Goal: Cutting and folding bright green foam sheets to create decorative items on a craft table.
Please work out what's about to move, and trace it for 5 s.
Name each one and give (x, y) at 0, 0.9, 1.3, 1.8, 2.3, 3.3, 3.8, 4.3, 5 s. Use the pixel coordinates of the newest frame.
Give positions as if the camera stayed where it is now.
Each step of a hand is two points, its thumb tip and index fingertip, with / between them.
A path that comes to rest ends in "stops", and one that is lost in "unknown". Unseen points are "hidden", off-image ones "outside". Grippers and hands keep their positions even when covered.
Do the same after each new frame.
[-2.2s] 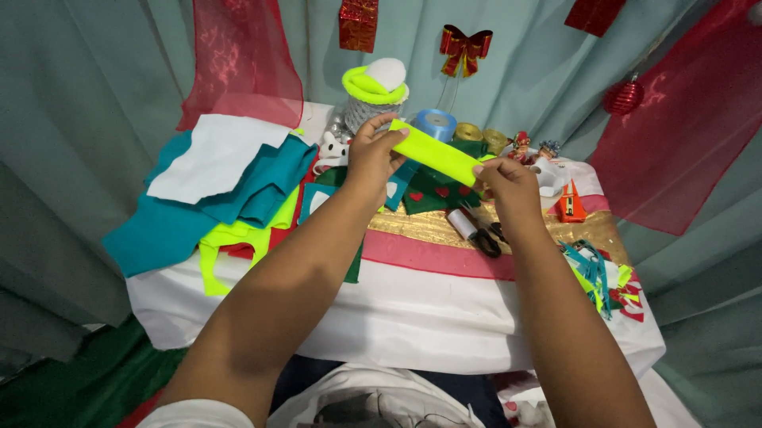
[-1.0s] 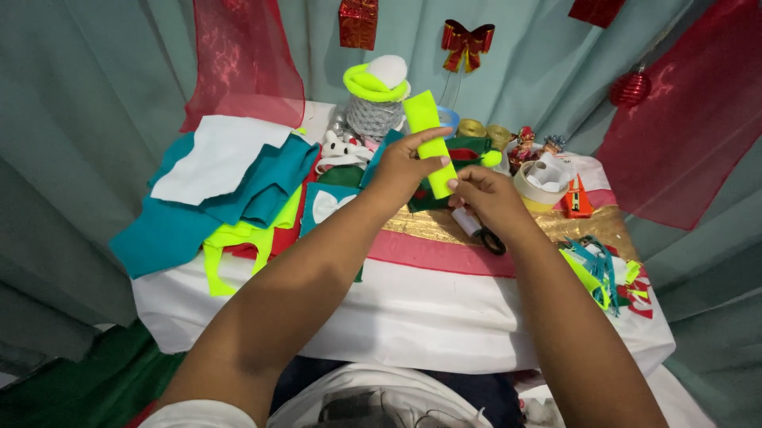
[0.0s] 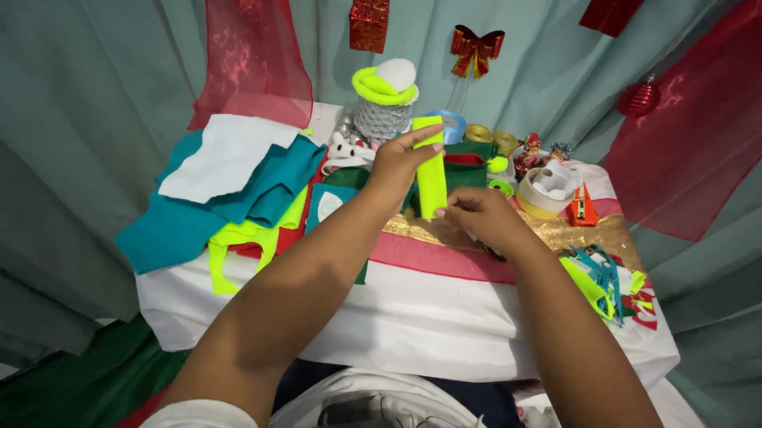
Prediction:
neon green felt rectangle: (430, 168) (424, 167) (443, 142) (441, 130) (425, 110) stops
black-handled scissors: (497, 237) (503, 229) (512, 179) (473, 180) (466, 191) (448, 196) stops
left hand: (438, 147)/(439, 124) (426, 140)/(428, 113) (442, 150)/(440, 134) (442, 143)/(429, 119) (424, 135)/(436, 113) (441, 151)/(434, 111) (442, 152)/(435, 112) (442, 154)/(435, 114) (445, 157)/(440, 117)
right hand: (445, 214)/(445, 218) (499, 238)/(501, 224) (511, 189)/(514, 167) (472, 199)/(478, 169) (455, 188)/(459, 173) (435, 197)/(438, 188) (436, 196)/(439, 185) (434, 198)/(439, 186) (439, 196)/(452, 158)

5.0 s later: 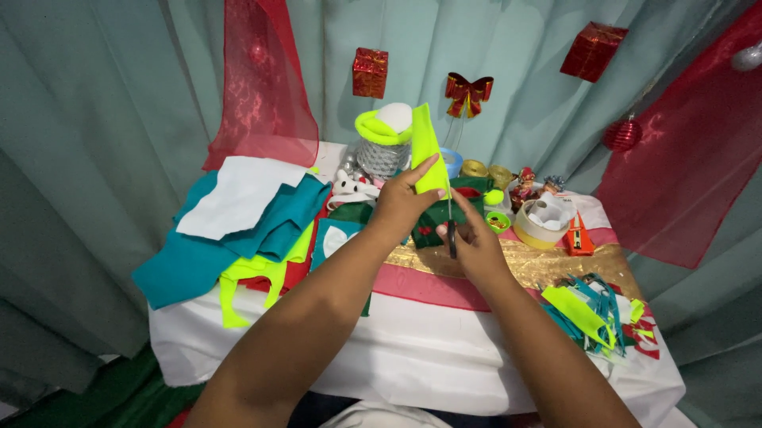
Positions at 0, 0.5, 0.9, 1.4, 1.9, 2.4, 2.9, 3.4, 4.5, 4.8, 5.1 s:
black-handled scissors: (451, 227) (443, 229) (449, 227) (454, 226) (452, 228) (451, 228) (453, 226) (458, 224) (457, 224) (458, 225) (508, 200)
left hand: (445, 192)/(440, 156) (417, 184)/(425, 159) (438, 181)/(433, 156) (434, 181)/(427, 153) (440, 187)/(430, 154) (439, 189)/(431, 156) (443, 191)/(434, 157) (448, 196)/(441, 159) (448, 198)/(439, 158) (447, 195)/(440, 159) (432, 182)/(441, 164)
right hand: (441, 229)/(453, 193) (434, 235)/(441, 195) (439, 230)/(449, 191) (441, 225)/(451, 190) (441, 228)/(450, 193) (440, 228)/(450, 191) (440, 228)/(451, 190) (444, 225)/(457, 186) (445, 224)/(454, 188) (444, 223)/(457, 187) (489, 204)/(511, 166)

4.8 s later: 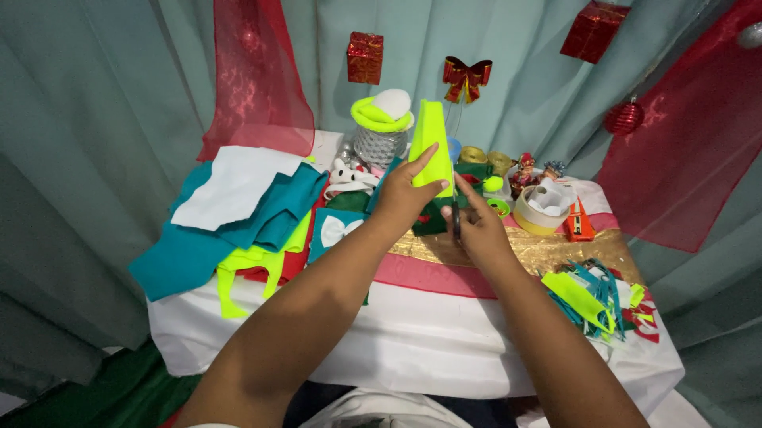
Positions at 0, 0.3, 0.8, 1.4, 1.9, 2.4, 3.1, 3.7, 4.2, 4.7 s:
neon green felt rectangle: (430, 146) (428, 148) (422, 154) (462, 182) (464, 184) (464, 184) (463, 184) (437, 156) (446, 163) (449, 164)
black-handled scissors: (456, 213) (507, 187) (630, 262) (474, 249) (475, 250) (475, 251) (479, 249) (467, 253) (472, 250) (514, 254)
left hand: (445, 182)/(437, 146) (429, 170)/(439, 151) (430, 172)/(431, 153) (469, 212)/(469, 174) (464, 212)/(465, 175) (468, 218)/(468, 180) (470, 216)/(471, 178) (454, 198)/(439, 149) (446, 195)/(454, 154) (440, 192)/(439, 163)
right hand: (443, 211)/(455, 175) (488, 191)/(510, 152) (614, 264)/(631, 267) (461, 244)/(463, 239) (461, 247)/(464, 238) (462, 250)/(467, 235) (465, 244)/(472, 236) (449, 255)/(456, 243) (451, 251)/(463, 245) (505, 267)/(519, 259)

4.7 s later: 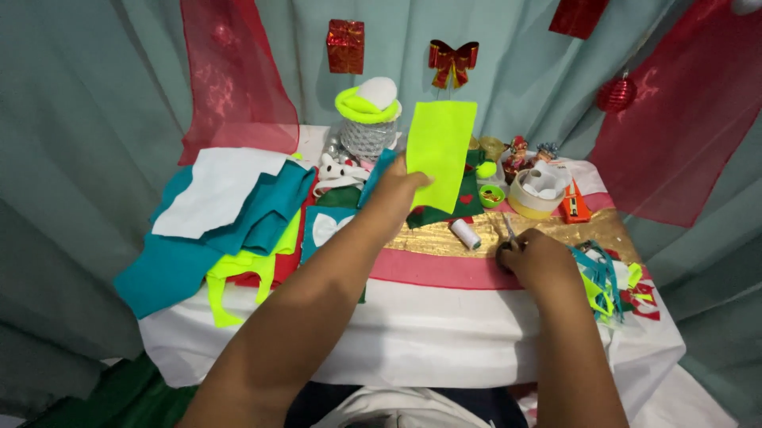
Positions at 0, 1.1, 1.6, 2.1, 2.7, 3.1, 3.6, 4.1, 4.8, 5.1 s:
neon green felt rectangle: (439, 153) (448, 208) (452, 169) (446, 168) (446, 170) (454, 158) (438, 164) (406, 147) (416, 142) (451, 164)
black-handled scissors: (511, 241) (500, 246) (500, 246) (500, 246) (500, 246) (500, 246) (500, 246) (495, 245) (509, 204) (500, 204)
left hand: (431, 183)/(429, 152) (448, 194)/(457, 186) (419, 155)/(419, 153) (406, 145)/(410, 143) (408, 147)/(411, 147) (418, 142)/(399, 130) (435, 166)/(421, 136) (409, 161)/(420, 129) (430, 165)/(419, 114) (456, 185)/(458, 148)
right hand: (502, 255)/(516, 245) (464, 167)/(465, 148) (496, 156)/(498, 155) (488, 163)/(491, 156) (487, 159)/(489, 153) (496, 158)/(499, 151) (462, 178)/(462, 169) (494, 263)/(510, 253) (524, 212)/(510, 180) (478, 196)/(481, 178)

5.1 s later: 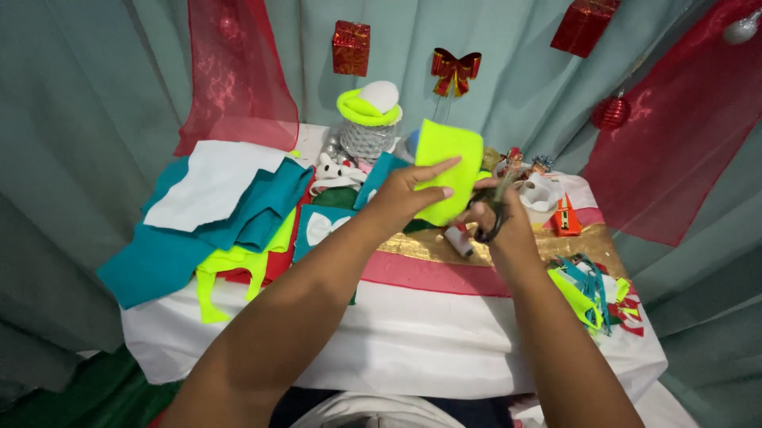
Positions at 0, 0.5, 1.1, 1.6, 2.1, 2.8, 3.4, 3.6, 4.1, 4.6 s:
neon green felt rectangle: (448, 170) (444, 206) (426, 185) (428, 187) (430, 192) (430, 194) (433, 195) (434, 195) (434, 195) (437, 201)
black-handled scissors: (494, 212) (491, 210) (465, 216) (458, 221) (460, 225) (460, 229) (465, 227) (465, 227) (467, 219) (474, 226)
left hand: (451, 191)/(455, 154) (445, 187)/(445, 137) (441, 180)/(440, 140) (437, 183)/(442, 141) (438, 185)/(441, 145) (440, 187)/(442, 148) (440, 189)/(443, 148) (442, 190)/(444, 148) (442, 190)/(444, 149) (447, 196)/(450, 155)
right hand: (472, 203)/(476, 185) (460, 214)/(488, 182) (445, 210)/(449, 203) (436, 224)/(445, 211) (437, 219)/(444, 208) (439, 220)/(443, 214) (443, 219)/(444, 213) (445, 217)/(445, 212) (445, 213)/(450, 210) (441, 209)/(449, 213)

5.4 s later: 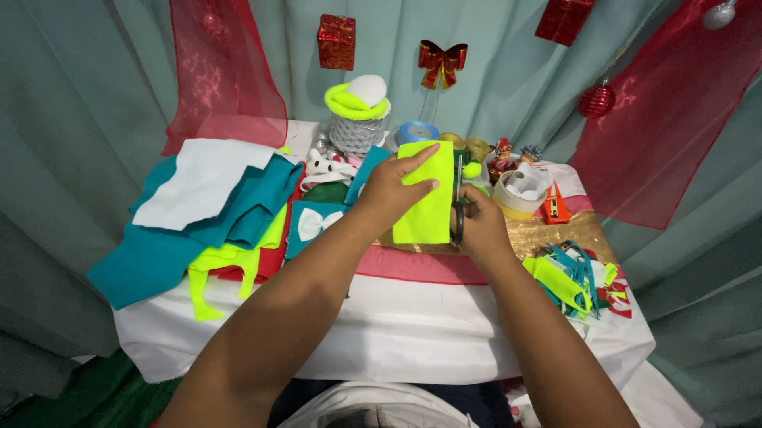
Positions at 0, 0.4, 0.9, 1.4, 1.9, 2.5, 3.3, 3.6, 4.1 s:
neon green felt rectangle: (425, 194) (425, 193) (404, 164) (405, 184) (396, 184) stops
black-handled scissors: (458, 210) (459, 209) (492, 235) (510, 227) stops
white thread spool: hidden hidden (448, 232) (450, 230) (433, 164) (422, 158) (417, 169) (424, 176) (427, 179)
left hand: (435, 187)/(438, 147) (437, 189)/(439, 148) (393, 162)/(385, 120) (405, 183)/(400, 142) (424, 177)/(439, 144) (415, 167)/(421, 145) (414, 171)/(421, 153) (421, 178)/(429, 158) (425, 178)/(436, 164)
right hand: (436, 200)/(442, 203) (436, 205)/(444, 201) (483, 253)/(503, 228) (442, 244)/(456, 239) (438, 148)/(436, 152) (434, 163)/(432, 169) (605, 142)/(591, 144) (527, 150)/(551, 134) (434, 176)/(440, 161)

